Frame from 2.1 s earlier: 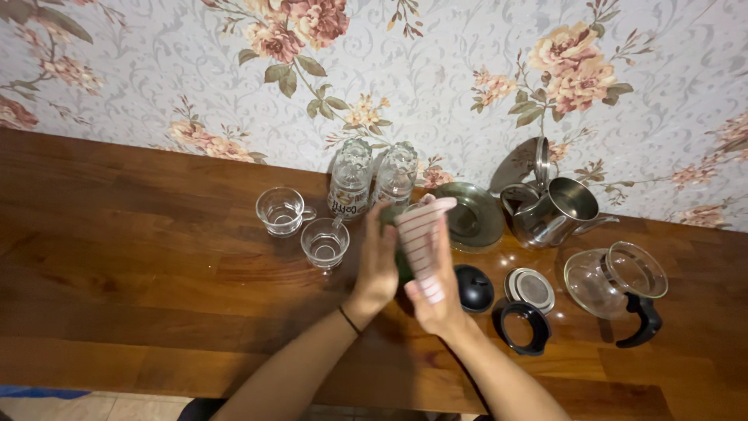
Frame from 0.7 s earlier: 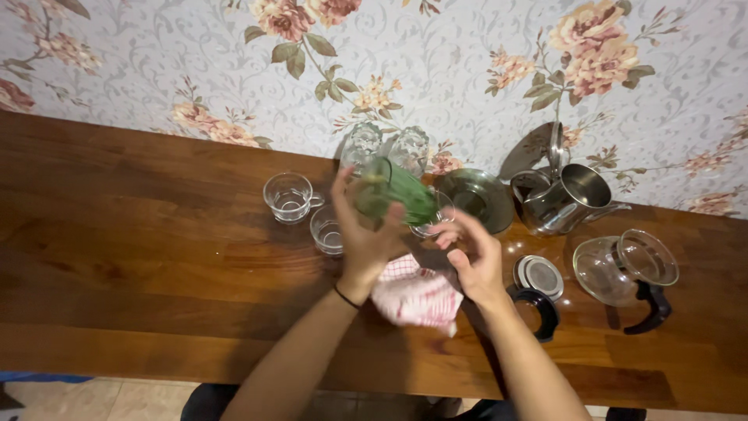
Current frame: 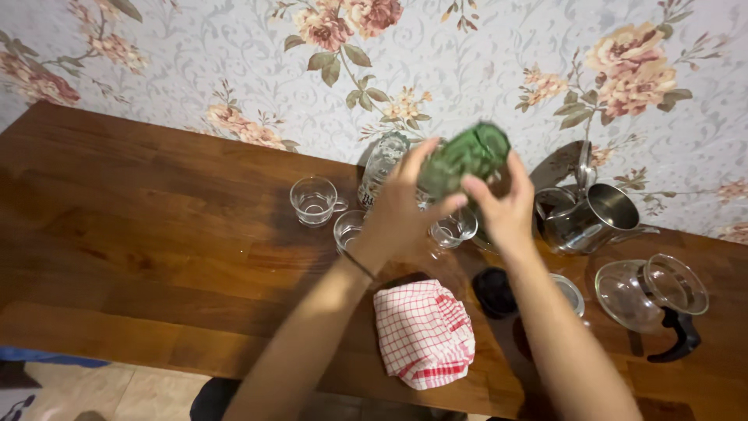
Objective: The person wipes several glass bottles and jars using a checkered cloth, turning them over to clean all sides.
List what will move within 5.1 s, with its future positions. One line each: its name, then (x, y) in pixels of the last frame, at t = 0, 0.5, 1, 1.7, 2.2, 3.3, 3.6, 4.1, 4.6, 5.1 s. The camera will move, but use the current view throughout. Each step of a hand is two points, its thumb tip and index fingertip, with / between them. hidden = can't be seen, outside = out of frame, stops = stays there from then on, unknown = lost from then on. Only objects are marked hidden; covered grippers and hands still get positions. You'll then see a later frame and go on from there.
green faceted drinking glass: (465, 160) (432, 106) (429, 109) (428, 108) (430, 106) (437, 109) stops
clear glass cup with handle: (349, 232) (349, 232) (349, 232) (349, 232) (349, 232) (349, 232) (349, 232) (349, 232) (349, 232) (372, 229)
left hand: (464, 202)/(433, 141) (433, 140)/(413, 88) (430, 143)/(410, 94) (424, 149)/(407, 92) (423, 153)/(405, 91) (398, 122)/(374, 82) (446, 207)/(437, 184) (441, 256)/(421, 254) (379, 258)/(377, 204) (369, 253)/(373, 202)
right hand: (464, 180)/(482, 147) (432, 123)/(449, 94) (427, 128)/(448, 94) (422, 133)/(438, 107) (420, 138)/(441, 104) (471, 194)/(508, 156) (437, 255)/(440, 251) (435, 294)/(455, 301) (435, 292)/(447, 291) (437, 282)/(441, 289)

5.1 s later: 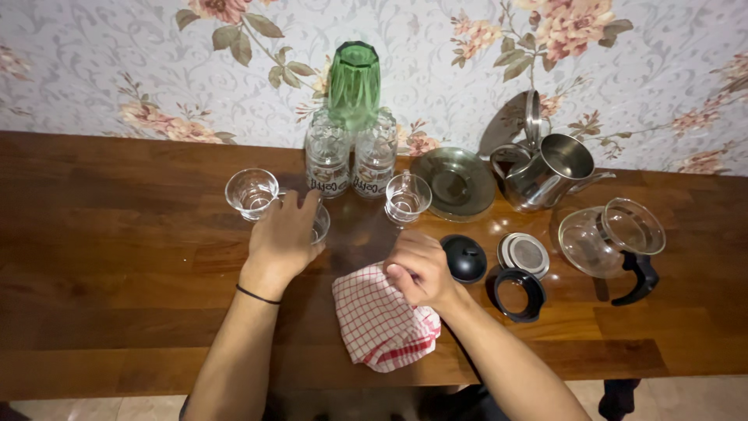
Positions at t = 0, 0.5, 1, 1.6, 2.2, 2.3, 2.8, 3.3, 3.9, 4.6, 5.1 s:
red and white checkered cloth: (385, 319) (385, 319) (385, 319) (401, 287) (448, 178) (440, 180) (445, 214) (439, 212) (403, 227) (382, 238) (399, 235)
clear glass cup with handle: (316, 222) (356, 208) (348, 202) (342, 208) (369, 246) (369, 251) (367, 251) (352, 266) stops
left hand: (321, 246)/(314, 193) (366, 223)/(356, 170) (361, 200)/(335, 168) (364, 207)/(340, 162) (379, 275)/(383, 217) (374, 277)/(382, 223) (364, 281)/(381, 223) (374, 227)/(367, 161) (376, 212)/(369, 186) (370, 216)/(379, 202) (375, 201)/(393, 216)
right hand: (384, 267)/(392, 272) (388, 248)/(411, 206) (371, 293)/(386, 235) (429, 283)/(413, 275) (503, 165)/(458, 152) (480, 167)/(454, 152) (474, 200)/(454, 175) (465, 195)/(441, 170) (465, 204)/(420, 171) (447, 234)/(410, 184) (445, 191)/(427, 192)

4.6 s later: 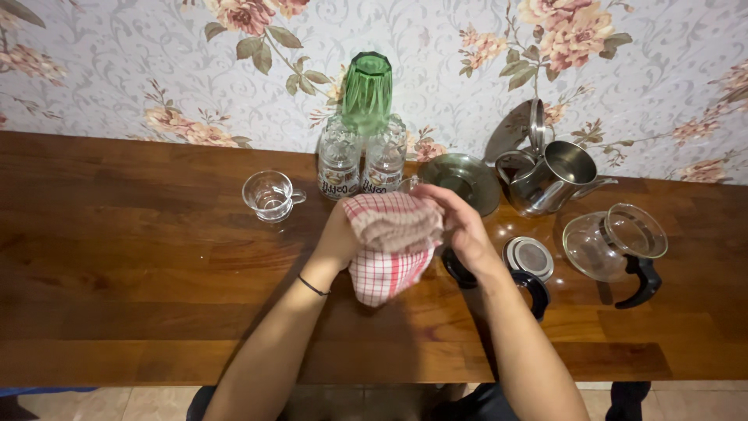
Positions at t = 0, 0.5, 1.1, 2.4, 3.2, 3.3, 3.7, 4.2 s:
red and white checkered cloth: (393, 241) (408, 239) (428, 241) (429, 270) (427, 269) (428, 270) (434, 260) (431, 249)
left hand: (380, 220)/(389, 206) (386, 205)/(403, 220) (401, 230)/(403, 196) (409, 236)/(412, 235) (410, 237)/(404, 232) (411, 237)/(400, 231) (413, 240)/(398, 235) (400, 231)/(392, 216)
right hand: (458, 237)/(421, 189) (455, 197)/(437, 198) (470, 219)/(456, 203) (434, 226)/(430, 210) (443, 223)/(447, 210) (443, 221)/(446, 210) (458, 207)/(467, 204) (475, 199)/(476, 186)

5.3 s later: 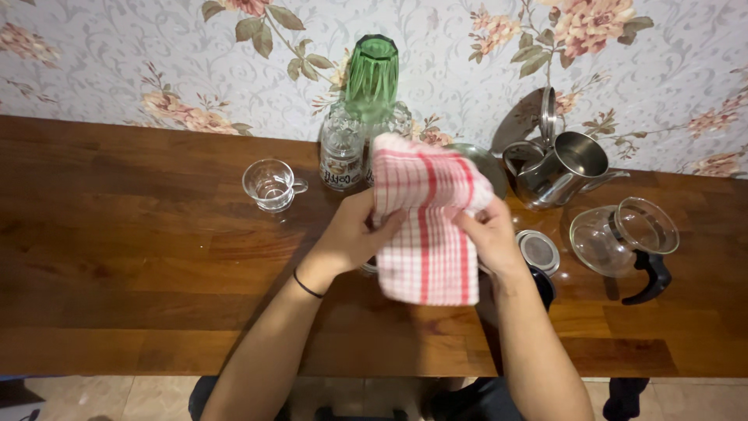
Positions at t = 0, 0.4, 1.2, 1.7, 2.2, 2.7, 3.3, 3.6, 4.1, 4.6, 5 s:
red and white checkered cloth: (428, 220) (444, 244) (418, 224) (408, 171) (468, 169) (473, 184) (413, 198) (406, 206) (416, 205) (437, 194) (422, 199)
clear glass cup with handle: (370, 262) (370, 262) (370, 262) (370, 262) (370, 262) (411, 213) (380, 194) (373, 193) (389, 195) (397, 201) (376, 201)
left hand: (402, 217)/(407, 203) (381, 244)/(421, 221) (391, 205)/(386, 170) (411, 222)/(405, 165) (417, 277)/(409, 192) (412, 239)/(403, 176) (387, 199)/(365, 154) (382, 188)/(370, 161) (380, 191)/(372, 164) (378, 205)/(387, 165) (361, 191)/(376, 168)
right hand: (447, 212)/(443, 192) (459, 222)/(464, 225) (449, 215)/(441, 186) (465, 235)/(476, 163) (488, 172)/(476, 157) (489, 201)/(484, 178) (395, 220)/(402, 177) (392, 236)/(398, 194) (399, 234)/(407, 192) (443, 224)/(435, 175) (413, 226)/(412, 190)

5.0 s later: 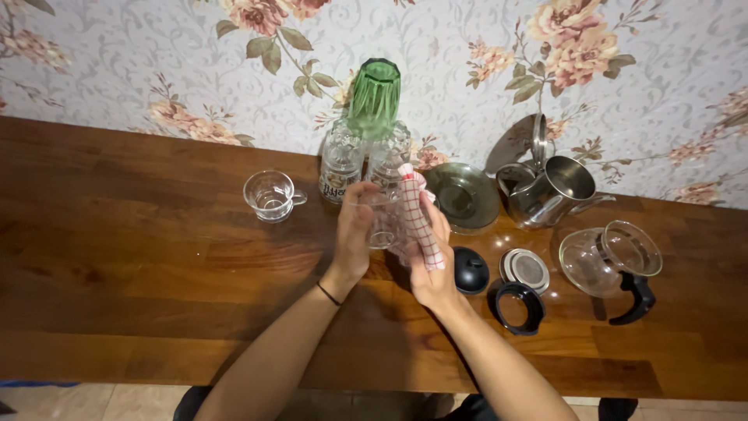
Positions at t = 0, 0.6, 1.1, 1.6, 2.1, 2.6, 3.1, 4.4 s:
red and white checkered cloth: (420, 218) (411, 217) (432, 216) (422, 223) (427, 221) (466, 209) (459, 212) (418, 228)
clear glass cup with handle: (380, 220) (382, 220) (385, 218) (396, 241) (395, 236) (398, 230) (395, 232) (381, 227)
left hand: (362, 209)/(375, 186) (366, 211)/(373, 188) (388, 215)/(382, 183) (415, 246)/(411, 199) (408, 232)/(408, 198) (391, 215)/(403, 197) (400, 219)/(397, 201) (394, 233)/(378, 201)
right hand: (410, 243)/(409, 209) (398, 250)/(409, 209) (447, 232)/(434, 194) (417, 256)/(416, 236) (421, 247)/(423, 228) (502, 205)/(484, 184) (481, 211)/(475, 196) (402, 266)/(423, 205)

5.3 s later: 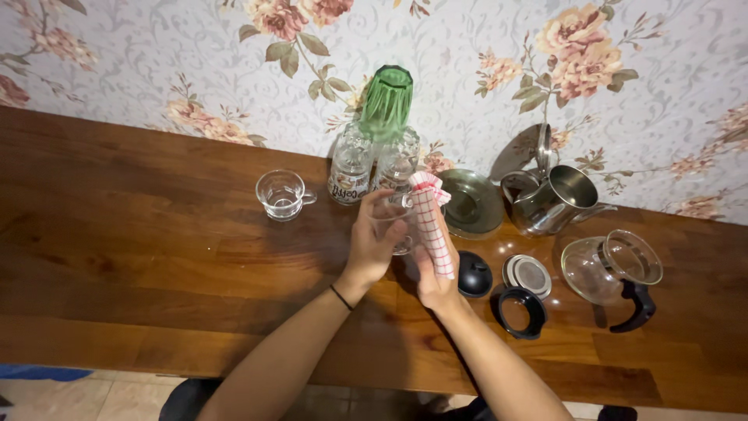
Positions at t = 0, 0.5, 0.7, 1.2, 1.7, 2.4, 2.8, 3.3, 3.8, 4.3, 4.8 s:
red and white checkered cloth: (431, 222) (415, 228) (423, 226) (416, 224) (411, 225) (418, 220) (430, 218) (450, 210) (459, 203) (456, 208) (454, 207)
clear glass cup with handle: (394, 222) (381, 219) (389, 222) (386, 226) (383, 225) (388, 226) (388, 226) (397, 228) (415, 223) (410, 229) (408, 229)
left hand: (403, 226)/(393, 192) (385, 208)/(381, 189) (397, 219)/(384, 193) (385, 220)/(379, 194) (382, 218)/(378, 195) (387, 225)/(383, 193) (374, 219)/(383, 194) (380, 227)/(401, 198) (451, 324)/(435, 300) (470, 337)/(447, 300) (480, 345)/(450, 295)
right hand: (420, 246)/(429, 203) (415, 269)/(415, 218) (405, 255)/(421, 209) (401, 260)/(404, 216) (403, 254)/(432, 208) (397, 256)/(405, 211) (418, 239)/(429, 196) (431, 220)/(446, 179) (450, 206)/(463, 177) (445, 210)/(455, 177) (443, 211)/(455, 179)

